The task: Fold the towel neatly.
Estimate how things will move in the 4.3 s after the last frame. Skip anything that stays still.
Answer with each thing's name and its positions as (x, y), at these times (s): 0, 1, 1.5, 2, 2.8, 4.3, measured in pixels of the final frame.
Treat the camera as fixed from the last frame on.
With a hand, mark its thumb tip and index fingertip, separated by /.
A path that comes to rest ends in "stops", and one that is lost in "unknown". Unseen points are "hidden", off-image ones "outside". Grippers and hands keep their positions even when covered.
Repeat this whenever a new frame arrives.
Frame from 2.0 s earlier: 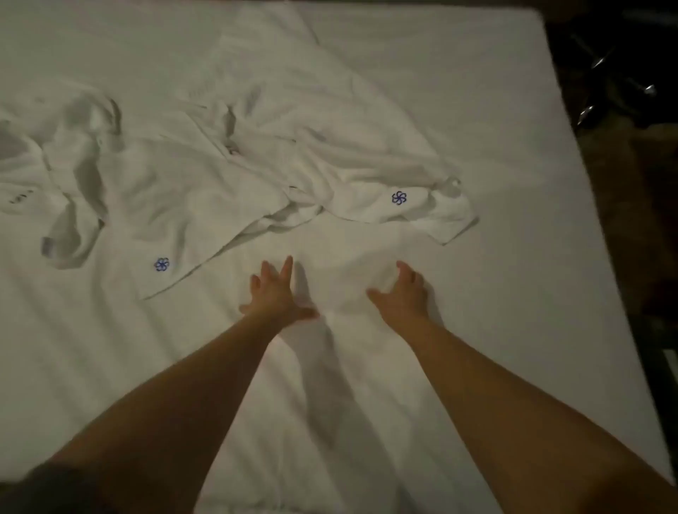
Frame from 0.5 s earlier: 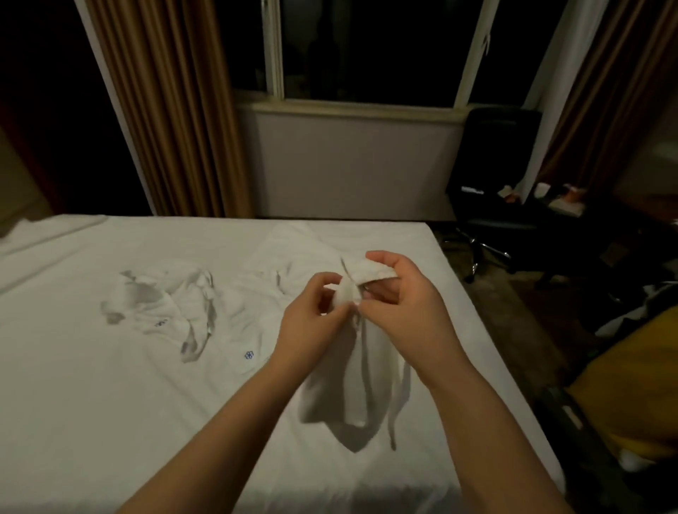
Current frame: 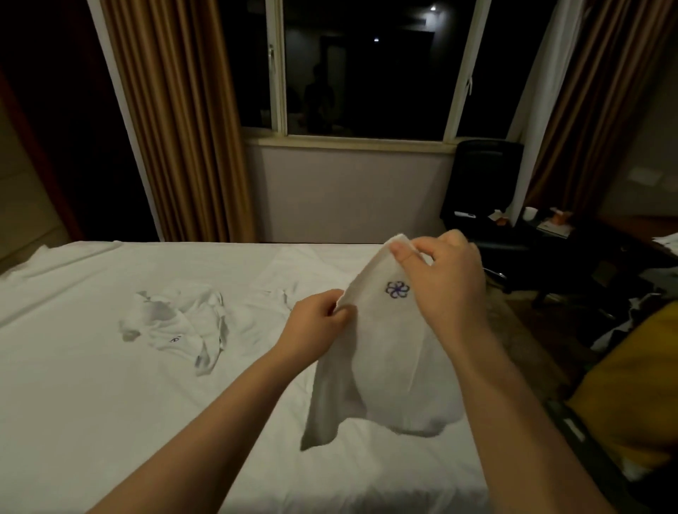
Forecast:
small white towel with blue flower logo: (387, 350) (368, 336) (356, 340) (358, 329) (367, 307) (358, 315)
left hand: (346, 305)/(345, 318) (369, 254)/(377, 270) (354, 250)/(362, 248) (356, 241)/(359, 253) (368, 242)/(374, 239) (361, 236)/(373, 254)
right hand: (397, 233)/(401, 244) (384, 248)/(393, 269) (360, 250)/(366, 253) (354, 258)/(363, 252) (367, 211)/(379, 220) (369, 255)/(377, 224)

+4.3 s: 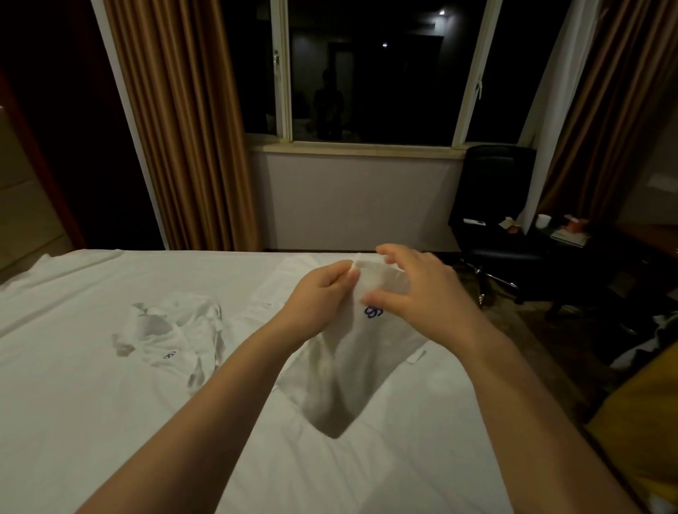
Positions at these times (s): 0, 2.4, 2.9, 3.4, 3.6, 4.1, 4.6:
small white towel with blue flower logo: (350, 355) (377, 319) (376, 302) (376, 287) (372, 299) (369, 304) (438, 358)
left hand: (354, 264)/(368, 284) (321, 166)/(344, 189) unknown

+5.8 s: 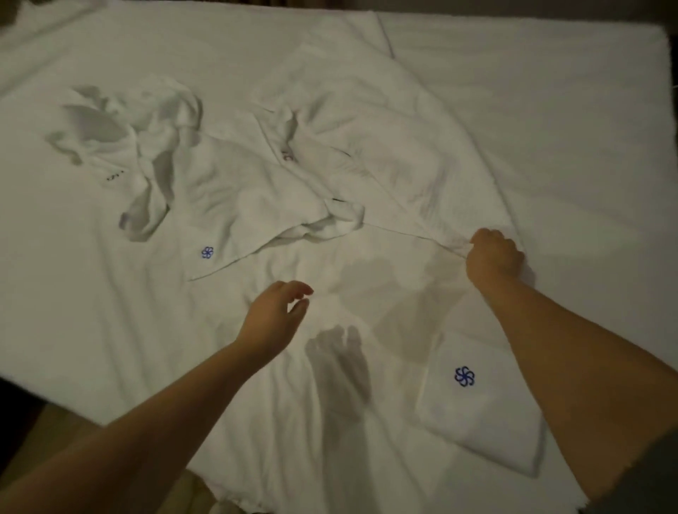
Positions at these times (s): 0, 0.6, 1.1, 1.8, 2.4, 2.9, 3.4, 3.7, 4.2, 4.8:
white waffle-textured towel: (392, 138) (391, 142) (338, 98) (130, 132) outside outside outside outside outside outside
left hand: (302, 298)/(309, 289) (328, 317)/(330, 303) (351, 291)/(322, 245) outside unknown
right hand: (483, 248)/(482, 240) (477, 277)/(484, 260) (372, 172)/(362, 175) unknown

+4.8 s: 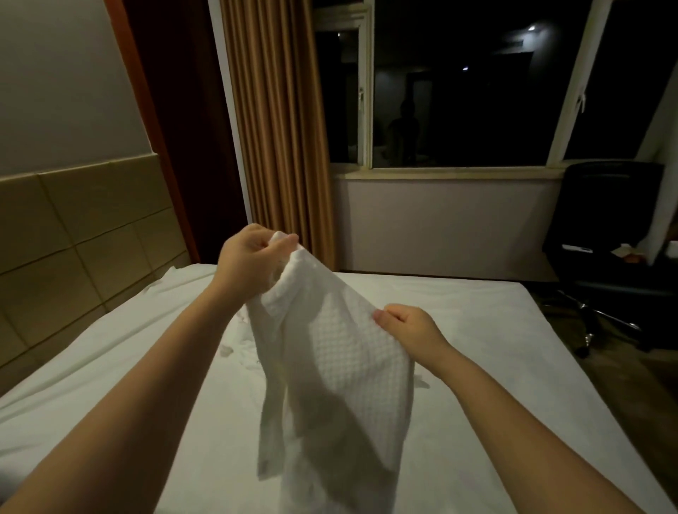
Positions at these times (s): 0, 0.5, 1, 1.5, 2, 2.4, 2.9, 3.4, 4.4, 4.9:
white waffle-textured towel: (334, 382) (353, 381) (350, 355) (329, 380) (325, 394) (322, 401) (328, 398) (306, 377) (331, 385) (311, 365)
left hand: (294, 229)/(293, 251) (356, 282)/(355, 272) (319, 225)/(320, 242) (275, 247)/(272, 267) (267, 262)/(265, 279) (267, 273)/(266, 281) (272, 268)/(282, 267) (297, 257)/(309, 259) (321, 263)/(333, 266) (257, 245)/(266, 246)
right hand: (371, 308)/(382, 334) (339, 254)/(337, 273) (379, 328)/(382, 333) (389, 359)/(385, 347) (443, 378)/(450, 364) (400, 337)/(406, 340) (318, 287)/(313, 287) (312, 256)/(313, 268) (357, 317)/(359, 318) (398, 365)/(426, 375)

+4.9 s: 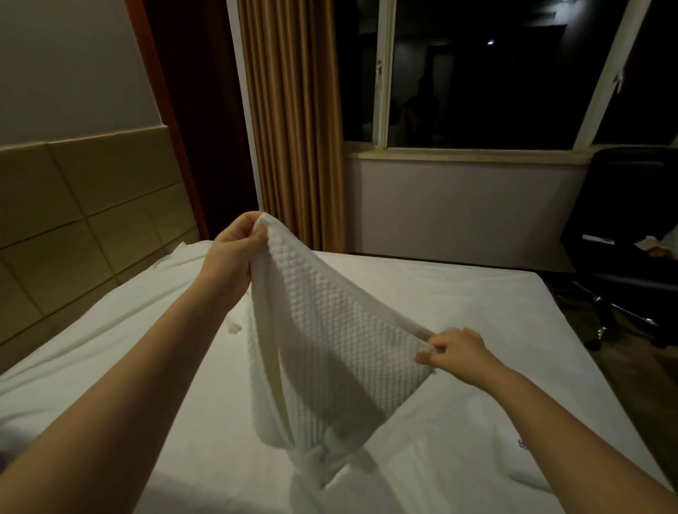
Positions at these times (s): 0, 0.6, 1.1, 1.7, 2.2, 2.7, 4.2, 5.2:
white waffle-textured towel: (323, 350) (342, 359) (332, 369) (336, 358) (353, 355) (355, 387) (468, 352) (550, 327)
left hand: (270, 223)/(280, 224) (257, 236)/(267, 234) (248, 237)/(257, 236) (245, 242)/(254, 242) (285, 244)/(295, 243) (360, 257)/(359, 253) (425, 298)/(422, 310) (449, 297)/(436, 308)
right hand: (412, 354)/(441, 365) (473, 299)/(466, 300) (465, 329)/(460, 339) (481, 308)/(475, 311) (490, 292)/(493, 287) (349, 261)/(351, 269) (473, 182)/(472, 210) outside/(666, 176)

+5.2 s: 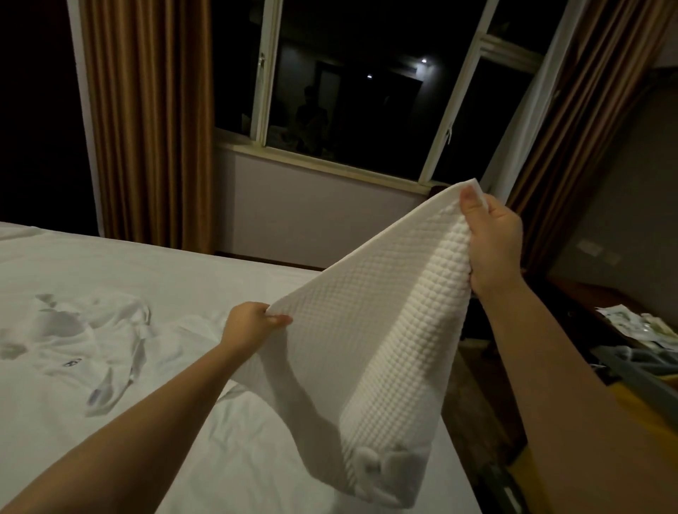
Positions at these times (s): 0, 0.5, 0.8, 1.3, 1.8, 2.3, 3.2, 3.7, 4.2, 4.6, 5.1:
white waffle-textured towel: (371, 344) (374, 340) (377, 352) (374, 354) (374, 347) (405, 328) (329, 335) (285, 365) (224, 390) (227, 440) (230, 367)
left hand: (290, 312)/(277, 323) (278, 319)/(273, 324) (278, 317)/(263, 332) (260, 335)/(270, 334) (271, 356)/(259, 372) (302, 357)/(298, 356) (198, 280)/(170, 295) (170, 284)/(170, 283) (249, 280)/(265, 281) (257, 295)/(253, 302) (224, 267)/(229, 267)
right hand: (464, 184)/(455, 213) (472, 185)/(461, 209) (484, 193)/(476, 220) (474, 206)/(467, 234) (468, 188)/(454, 218) (502, 167)/(492, 195) (479, 231)/(470, 258) (429, 253)/(425, 270) (260, 263)/(268, 279) (213, 300)/(221, 300) (268, 361)/(284, 362)

